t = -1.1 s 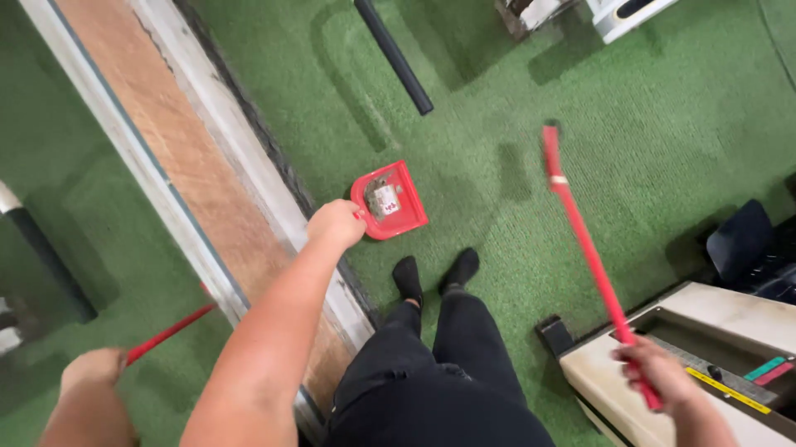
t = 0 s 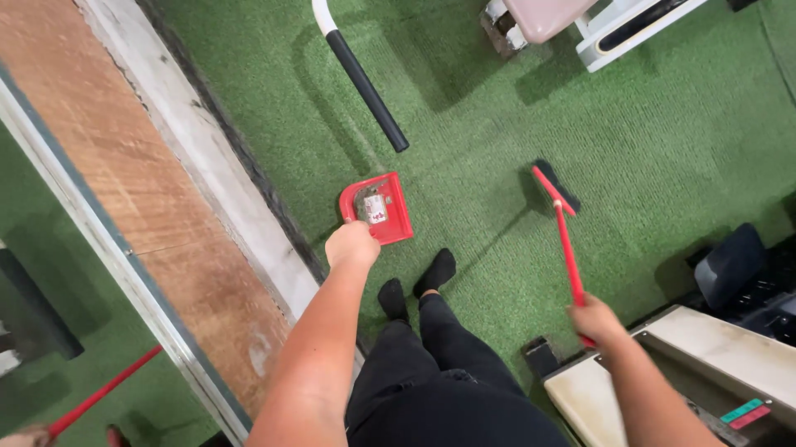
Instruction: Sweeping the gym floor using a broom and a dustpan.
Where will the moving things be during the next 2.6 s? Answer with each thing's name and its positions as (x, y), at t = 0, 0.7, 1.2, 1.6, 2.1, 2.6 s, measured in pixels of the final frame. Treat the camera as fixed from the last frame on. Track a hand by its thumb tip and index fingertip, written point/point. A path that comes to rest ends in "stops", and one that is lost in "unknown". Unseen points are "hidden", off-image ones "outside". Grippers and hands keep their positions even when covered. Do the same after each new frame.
red long-handled dustpan: (377, 210) (412, 215) (545, 161) (568, 111) (550, 88) (549, 89)
red broom: (567, 248) (533, 255) (672, 313) (641, 322) (560, 198) (597, 237)
left hand: (369, 242)/(367, 238) (391, 243)/(389, 231) (480, 175)/(477, 162) (517, 107)/(516, 102) (508, 81)/(507, 80) (503, 83)/(502, 80)
right hand: (568, 309)/(571, 301) (582, 324)/(570, 314) (658, 368)/(654, 371) (619, 336)/(622, 349) (537, 265)/(540, 262) (552, 255)/(550, 266)

